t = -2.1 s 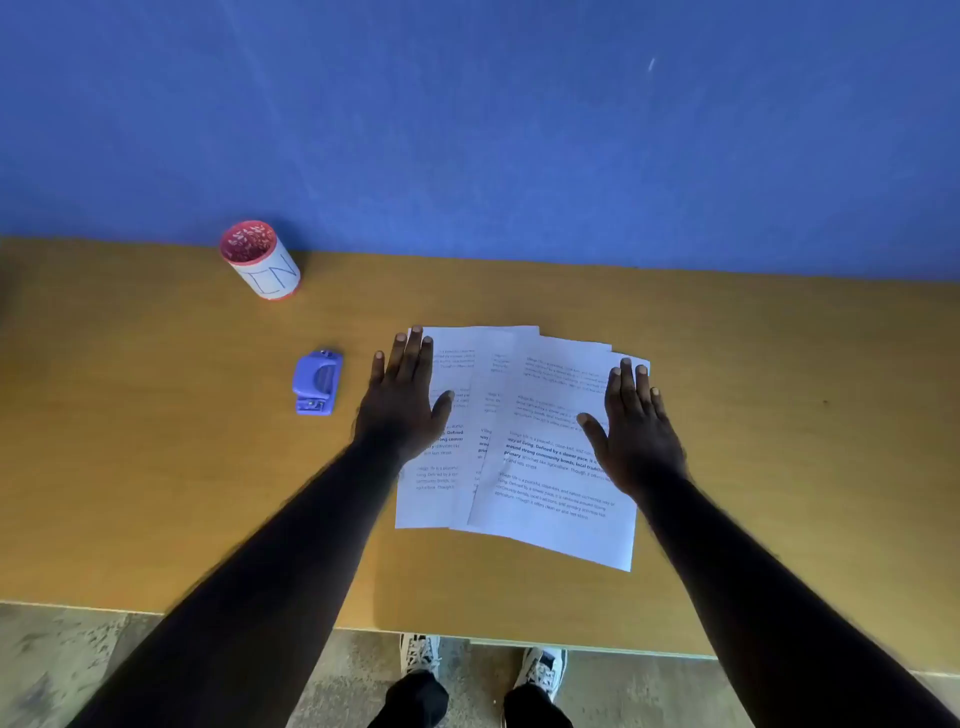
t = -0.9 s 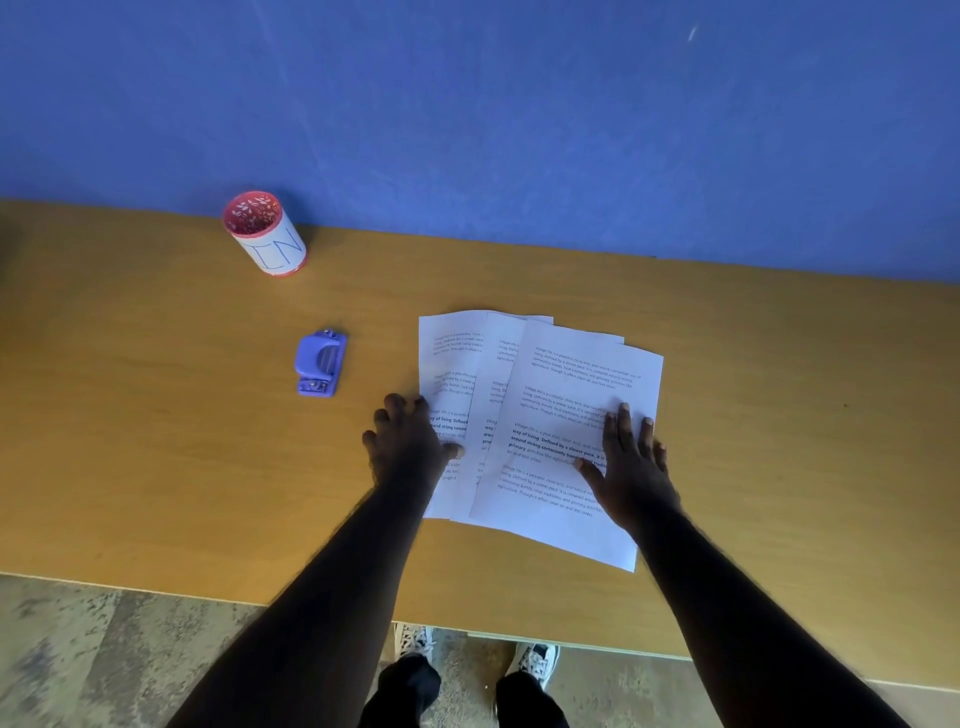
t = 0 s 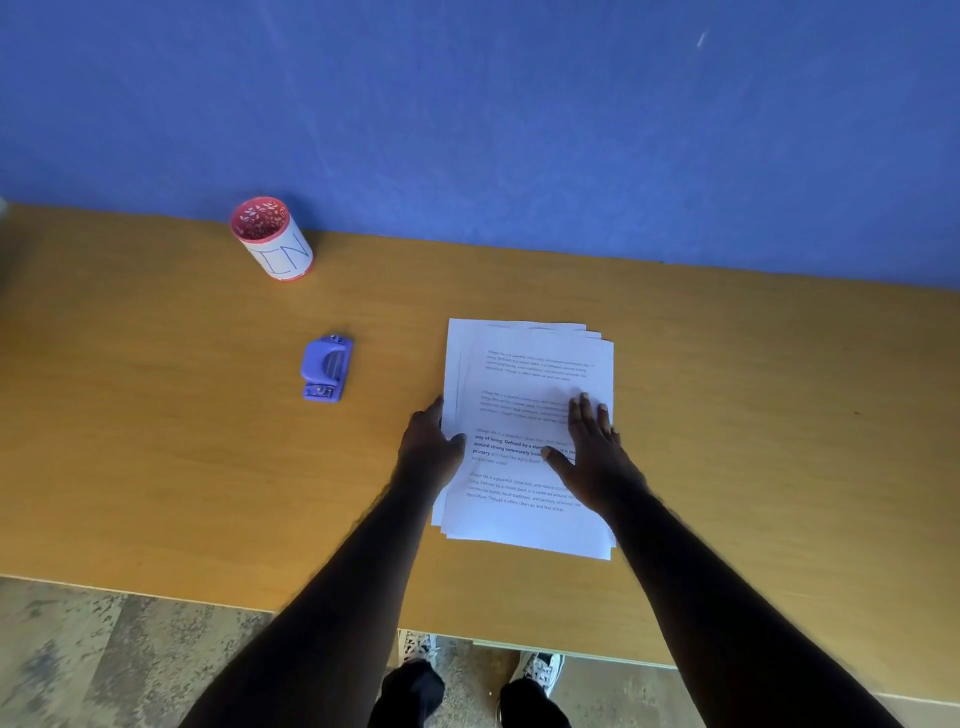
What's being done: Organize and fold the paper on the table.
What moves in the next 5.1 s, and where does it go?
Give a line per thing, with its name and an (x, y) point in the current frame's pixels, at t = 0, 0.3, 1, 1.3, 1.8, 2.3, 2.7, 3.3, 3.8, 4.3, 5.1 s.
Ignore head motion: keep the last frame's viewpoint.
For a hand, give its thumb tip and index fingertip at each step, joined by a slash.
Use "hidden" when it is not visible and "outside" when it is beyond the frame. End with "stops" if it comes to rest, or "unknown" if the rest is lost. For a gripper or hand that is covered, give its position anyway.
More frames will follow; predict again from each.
stack of printed white paper: (526, 435) (520, 427) (526, 379) (532, 329) (538, 345) (538, 348) (534, 339) (535, 353) (529, 349) (532, 363) (550, 363)
left hand: (461, 435)/(456, 399) (460, 437)/(450, 401) (469, 399)/(471, 376) (486, 340)/(480, 308) (495, 350)/(489, 325) (495, 356)/(489, 331) (482, 334)/(487, 327) (403, 322)/(418, 316) (423, 336)/(427, 317) (432, 361)/(433, 344) (456, 389)/(462, 376)
right hand: (545, 448)/(577, 397) (538, 426)/(572, 381) (586, 405)/(578, 392) (591, 377)/(589, 353) (578, 378)/(588, 347) (570, 380)/(578, 349) (578, 374)/(602, 341) (611, 386)/(604, 372) (620, 376)/(619, 355) (611, 390)/(618, 364) (583, 388)/(581, 371)

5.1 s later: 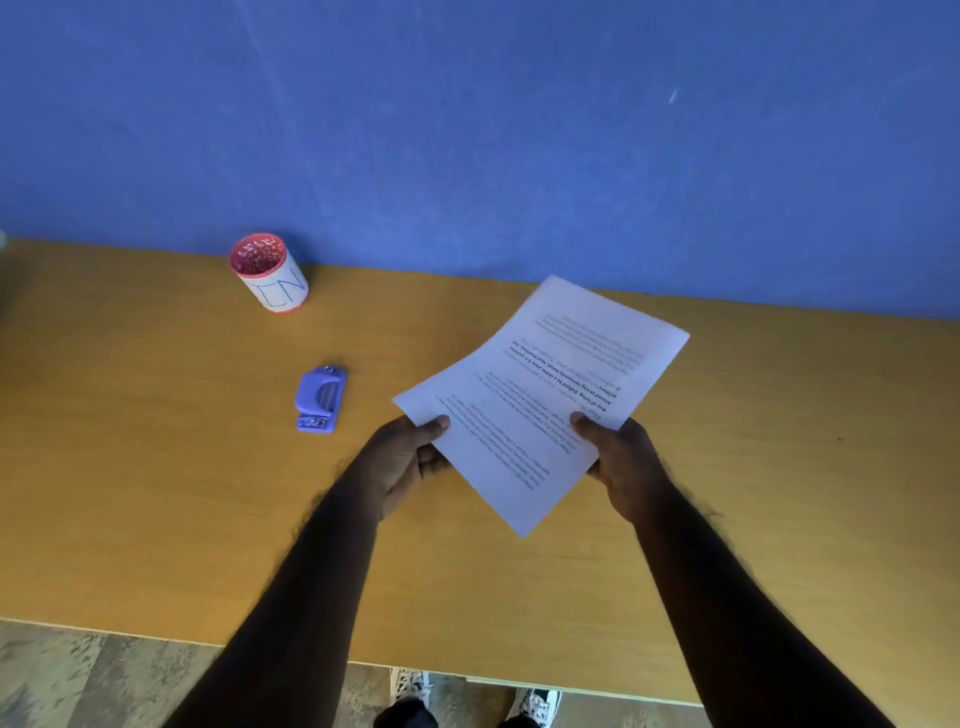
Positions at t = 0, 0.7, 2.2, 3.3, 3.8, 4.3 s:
stack of printed white paper: (540, 395) (533, 379) (534, 382) (517, 410) (484, 341) (519, 379)
left hand: (448, 420)/(454, 407) (462, 377)/(468, 361) (392, 377)/(398, 371) (419, 424)/(420, 405) (434, 423)/(433, 409) (454, 460)/(452, 448)
right hand: (572, 419)/(571, 402) (575, 409)/(581, 376) (606, 420)/(601, 407) (602, 433)/(606, 418) (570, 393)/(591, 389) (562, 406)/(560, 397)

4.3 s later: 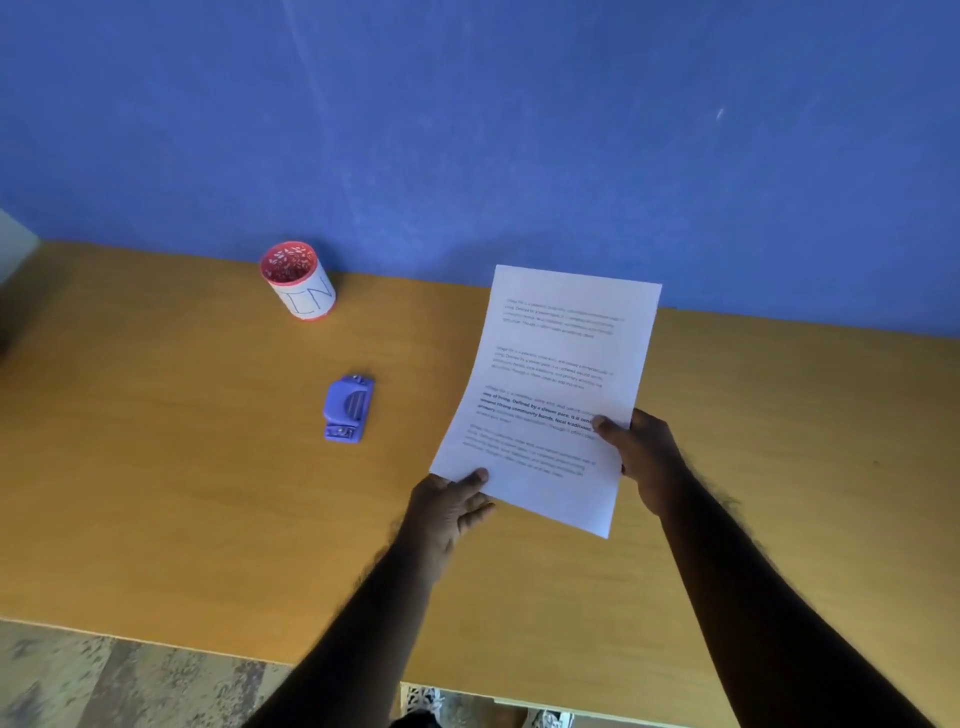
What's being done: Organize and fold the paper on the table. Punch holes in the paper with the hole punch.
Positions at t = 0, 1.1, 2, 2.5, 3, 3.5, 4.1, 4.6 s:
stack of printed white paper: (552, 393) (546, 428) stops
purple hole punch: (346, 407) (409, 402) (452, 408) (469, 410) (470, 410) (470, 410) (454, 403) (334, 407)
left hand: (486, 475)/(484, 462) (404, 398)/(402, 409) (448, 402)/(443, 419) (466, 406)/(461, 423) (473, 409)/(464, 411) (469, 416)/(462, 417) (447, 397)/(442, 411) (323, 402)/(319, 409)
right hand: (595, 422)/(593, 412) (583, 446)/(585, 442) stops

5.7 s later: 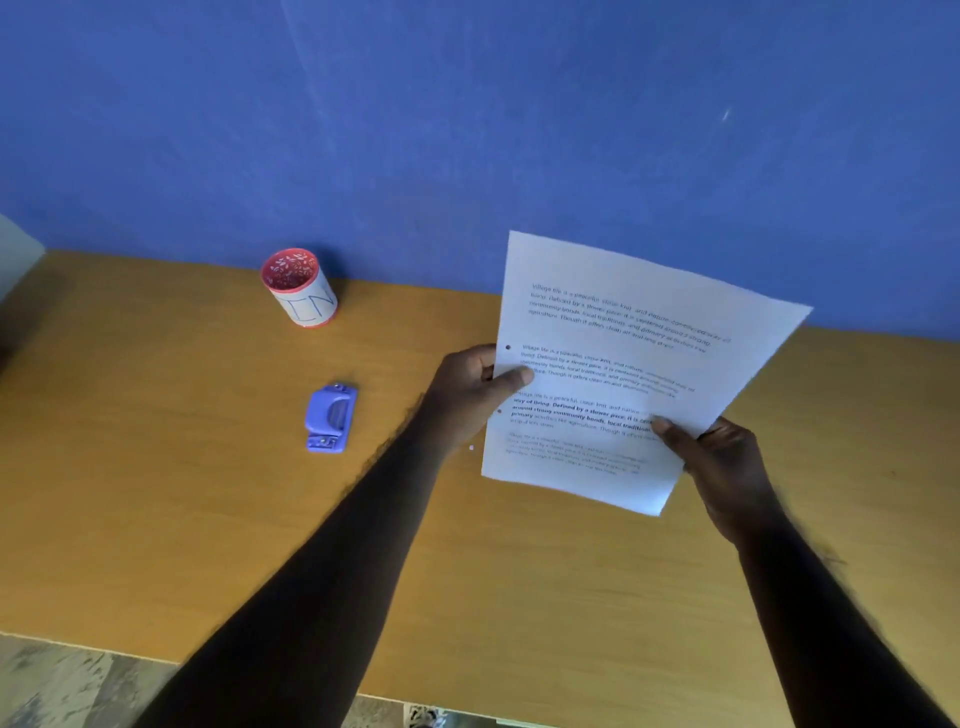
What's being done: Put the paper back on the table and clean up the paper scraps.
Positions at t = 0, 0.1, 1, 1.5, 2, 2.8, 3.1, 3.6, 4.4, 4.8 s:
stack of printed white paper: (603, 383) (615, 372) (643, 371) (732, 410) (733, 432) (736, 418) stops
left hand: (527, 373)/(531, 361) (536, 362)/(542, 348) (565, 372)/(582, 362) (667, 400)/(667, 381) (677, 414)/(676, 375) (622, 390)/(616, 371) (511, 411)/(510, 394) (470, 445)/(465, 440) stops
right hand: (658, 424)/(651, 404) (672, 413)/(671, 389) (703, 410)/(706, 395) (801, 434)/(800, 425) (799, 450)/(827, 418) (760, 434)/(764, 412) (637, 426)/(634, 401) (532, 431)/(524, 412) (489, 401)/(507, 405) (486, 397)/(500, 392)

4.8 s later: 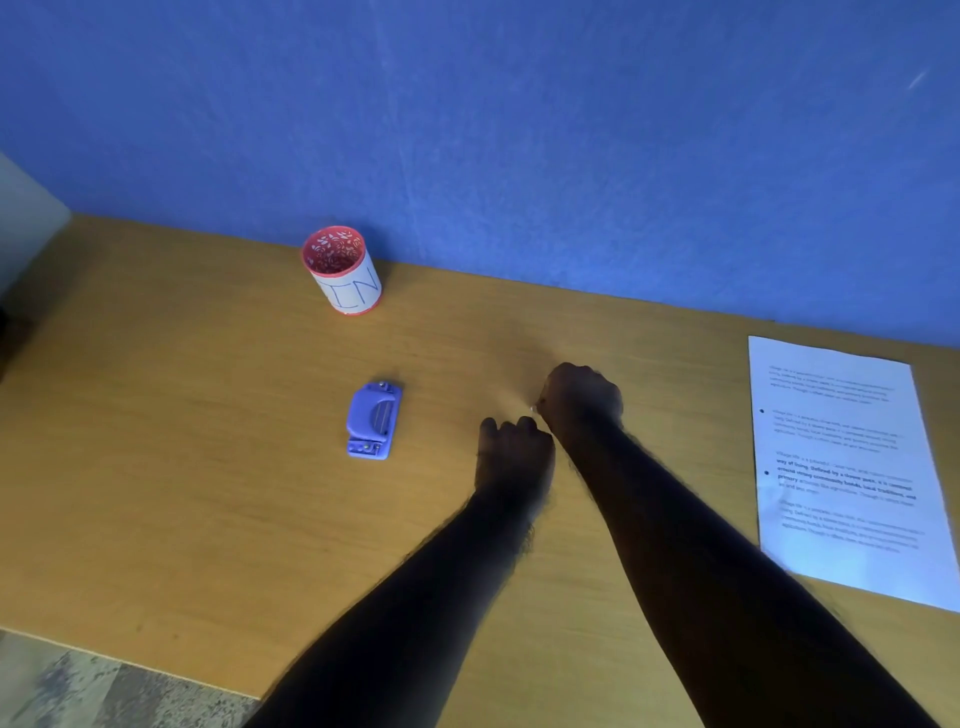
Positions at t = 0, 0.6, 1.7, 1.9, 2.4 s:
left hand: (528, 468)/(525, 456) (531, 460)/(526, 447) (314, 285)/(319, 295) (299, 240)/(299, 251) (303, 245)/(305, 246)
right hand: (546, 405)/(561, 401) (540, 395)/(552, 396) (436, 285)/(435, 300) (360, 244)/(364, 258) (333, 245)/(339, 242)

